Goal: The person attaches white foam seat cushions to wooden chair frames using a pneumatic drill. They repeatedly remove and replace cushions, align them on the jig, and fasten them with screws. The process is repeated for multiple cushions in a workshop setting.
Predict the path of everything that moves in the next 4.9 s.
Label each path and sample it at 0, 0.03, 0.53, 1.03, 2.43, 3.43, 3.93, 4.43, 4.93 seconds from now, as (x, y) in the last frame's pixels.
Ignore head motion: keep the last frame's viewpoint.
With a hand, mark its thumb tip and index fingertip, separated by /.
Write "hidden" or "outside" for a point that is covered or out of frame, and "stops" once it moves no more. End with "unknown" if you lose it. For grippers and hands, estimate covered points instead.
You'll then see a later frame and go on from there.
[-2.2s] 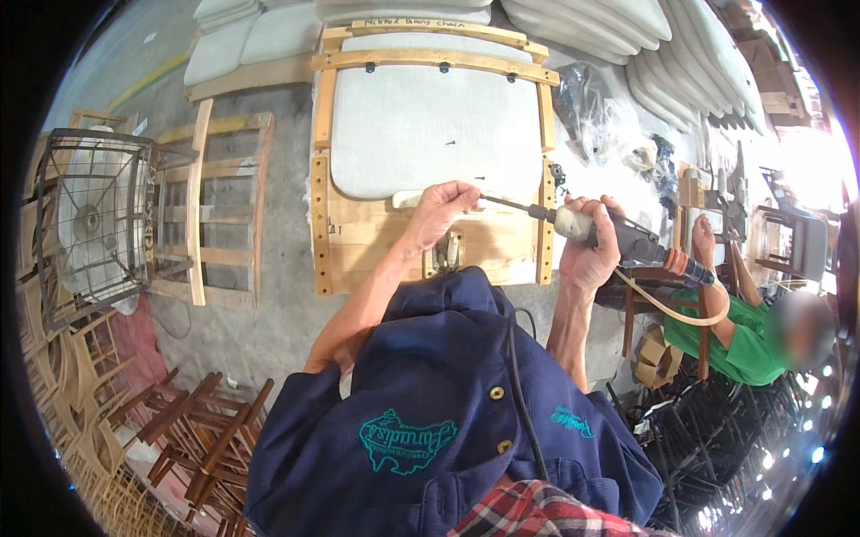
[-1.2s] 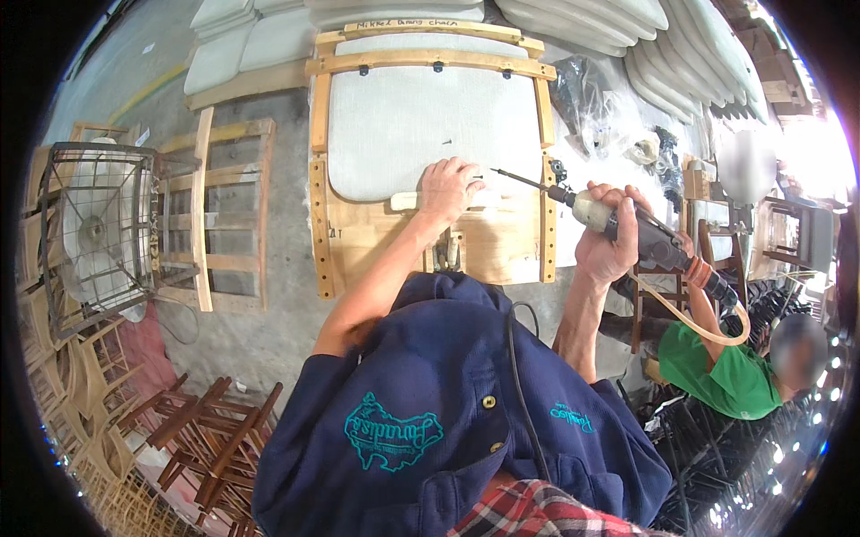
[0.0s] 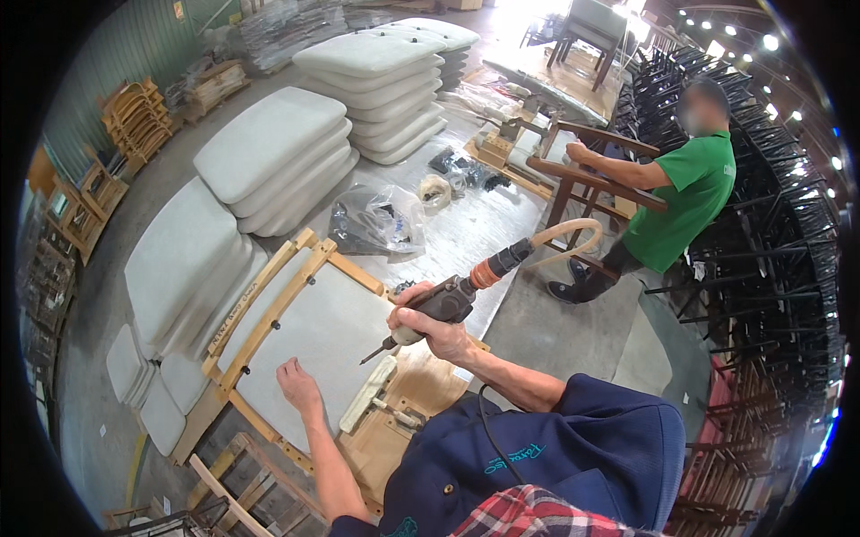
pneumatic drill with air hose: (441, 303) (441, 304) (422, 310) (419, 322) (304, 260) (276, 263) (264, 249) (268, 254) (259, 251)
small black screw: hidden hidden hidden (336, 362) (262, 325) (267, 326) (274, 322) (273, 323) (267, 328)
left hand: (299, 365)/(296, 359) (296, 366)/(292, 359) (317, 356)/(326, 343) (322, 366)/(327, 357) (280, 321)/(267, 315) stops
right hand: (400, 314)/(401, 303) (400, 313)/(401, 303) (381, 321)/(380, 305) (373, 334)/(372, 313) (277, 271)/(276, 265) (259, 288)/(259, 293) (250, 278)/(248, 266) (251, 283)/(250, 269) (252, 279)/(249, 288)

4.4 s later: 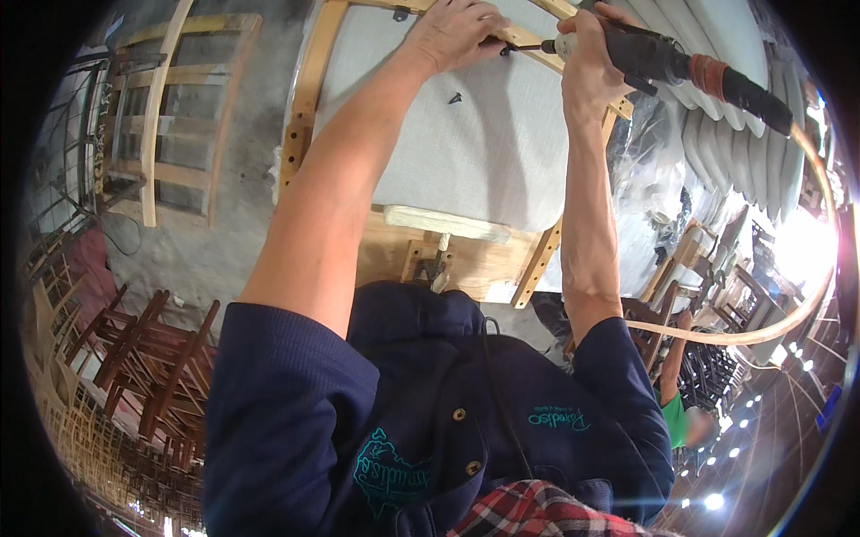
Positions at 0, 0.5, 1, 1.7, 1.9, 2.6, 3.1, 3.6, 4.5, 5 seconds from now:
pneumatic drill with air hose: (642, 55) (669, 64) (649, 60) (649, 59) (645, 55) (637, 50) (632, 49) (632, 48) (632, 44) (626, 43)
right hand: (583, 15)/(600, 9) (603, 26)/(587, 21) (588, 25)/(575, 25) (590, 27)/(576, 20) (586, 27)/(573, 20) (580, 19)/(563, 18) (572, 24)/(554, 22) (572, 24)/(554, 24) (578, 19)/(589, 9) (571, 19)/(585, 8)

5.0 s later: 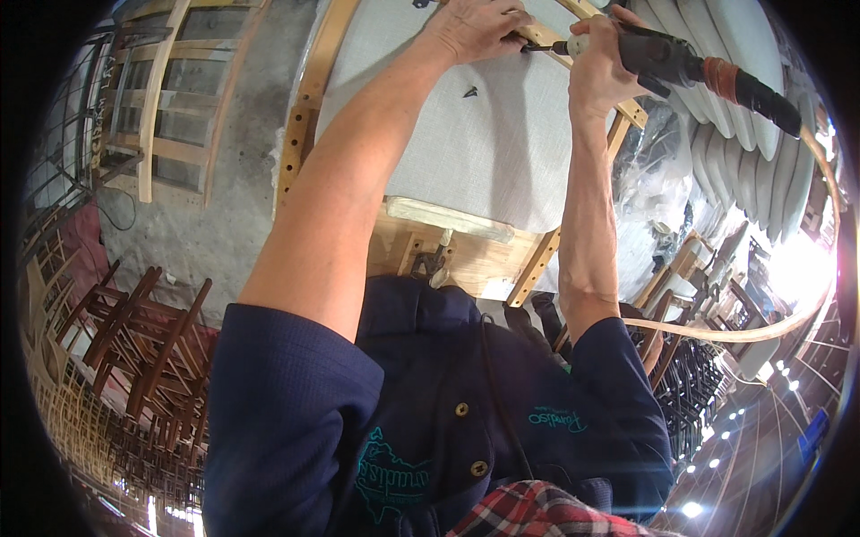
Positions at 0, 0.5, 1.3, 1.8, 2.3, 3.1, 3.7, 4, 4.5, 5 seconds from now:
pneumatic drill with air hose: (652, 55) (651, 55) (652, 52) (680, 228) (638, 293) (675, 306) (682, 288) (693, 256) (699, 190) (690, 157)
small black screw: (474, 90) (474, 90) (474, 90) hidden hidden (539, 142) (567, 162) (613, 131) (606, 97) (597, 93)
left hand: (518, 42)/(527, 21) (517, 43)/(526, 22) (520, 42)/(526, 23) (516, 28)/(522, 11) (472, 93)/(473, 80) (540, 141)/(544, 136) (569, 160)/(562, 161) (605, 123)/(592, 84) (593, 99)/(609, 79) (588, 93)/(603, 76)
right hand: (598, 25)/(613, 15) (598, 22)/(611, 16) (597, 20)/(616, 14) (654, 159)/(673, 155) (623, 247)/(648, 244) (677, 270)/(698, 264) (686, 259)/(695, 244) (698, 221)/(710, 218) (688, 145)/(702, 147) (661, 116)/(657, 106)

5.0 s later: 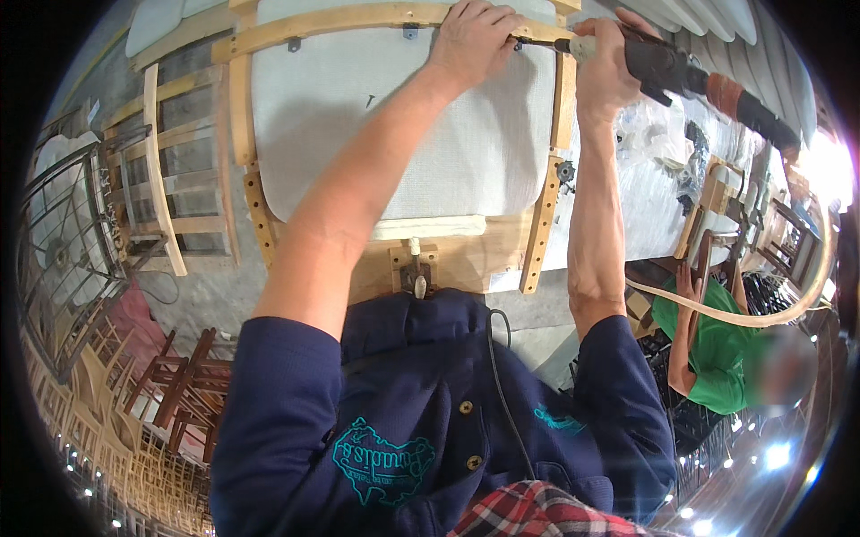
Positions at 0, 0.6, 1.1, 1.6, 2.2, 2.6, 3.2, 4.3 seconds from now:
pneumatic drill with air hose: (652, 66) (670, 62) (657, 55) (652, 52) (649, 41) (645, 35) (637, 32) (634, 33)
right hand: (598, 33)/(585, 24) (616, 25)/(613, 22) (602, 22)/(587, 23) (598, 22)/(583, 23) (591, 15)/(578, 17) (588, 12)/(597, 6) stops

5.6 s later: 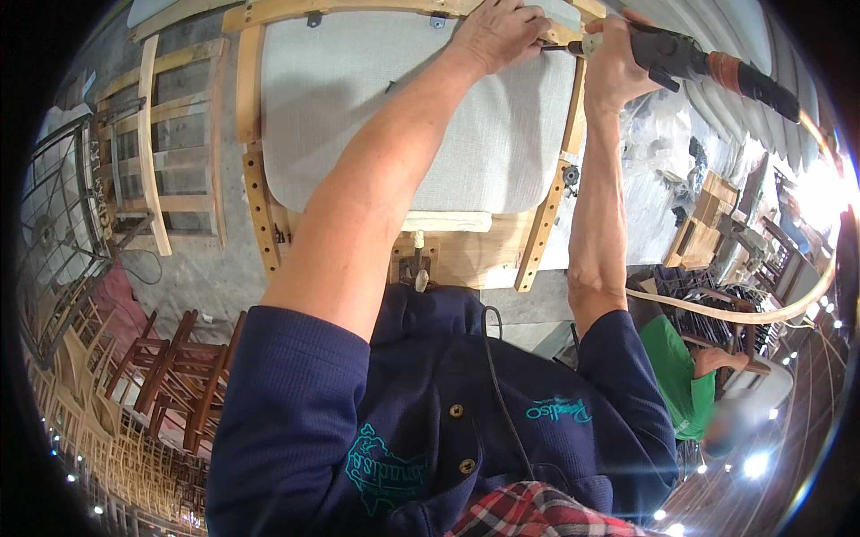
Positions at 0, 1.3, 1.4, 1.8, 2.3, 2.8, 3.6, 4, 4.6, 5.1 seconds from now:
pneumatic drill with air hose: (660, 54) (635, 272) (637, 278) (662, 304) (662, 288) (635, 189) outside outside outside outside
small black screw: (544, 48) (536, 66) (536, 66) (536, 66) (536, 66) hidden hidden hidden hidden hidden
small black screw: (391, 86) hidden hidden (447, 136) (435, 152) (384, 95) (283, 31) (297, 27) stops
left hand: (536, 40)/(544, 27) (409, 85)/(399, 72) (413, 86)/(403, 73) (425, 148)/(439, 136) (415, 167)/(427, 162) (383, 83)/(376, 60) (324, 23)/outside (326, 14)/outside (331, 9)/outside (335, 10)/outside
right hand: (610, 20)/(607, 21) (610, 226)/(639, 212) (613, 232)/(643, 219) (657, 262)/(683, 237) (648, 242)/(670, 212) (587, 115)/(616, 90) outside outside outside outside

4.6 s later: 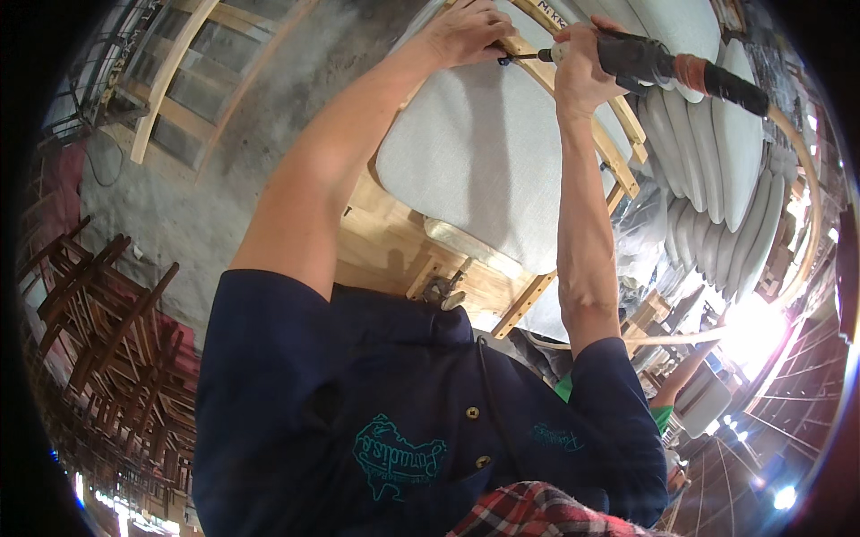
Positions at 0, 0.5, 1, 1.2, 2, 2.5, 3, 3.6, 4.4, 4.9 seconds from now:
pneumatic drill with air hose: (626, 58) (630, 67) (642, 77) (637, 75) (630, 74) (621, 65) (610, 56) stops
right hand: (579, 31)/(572, 35) (581, 35)/(567, 41) (593, 43)/(578, 45) (587, 42)/(572, 46) (582, 40)/(578, 40) (571, 38)/(555, 45) (564, 28)/(557, 34) (566, 29)/(558, 38) (560, 30)/(550, 40) (561, 33)/(549, 42)

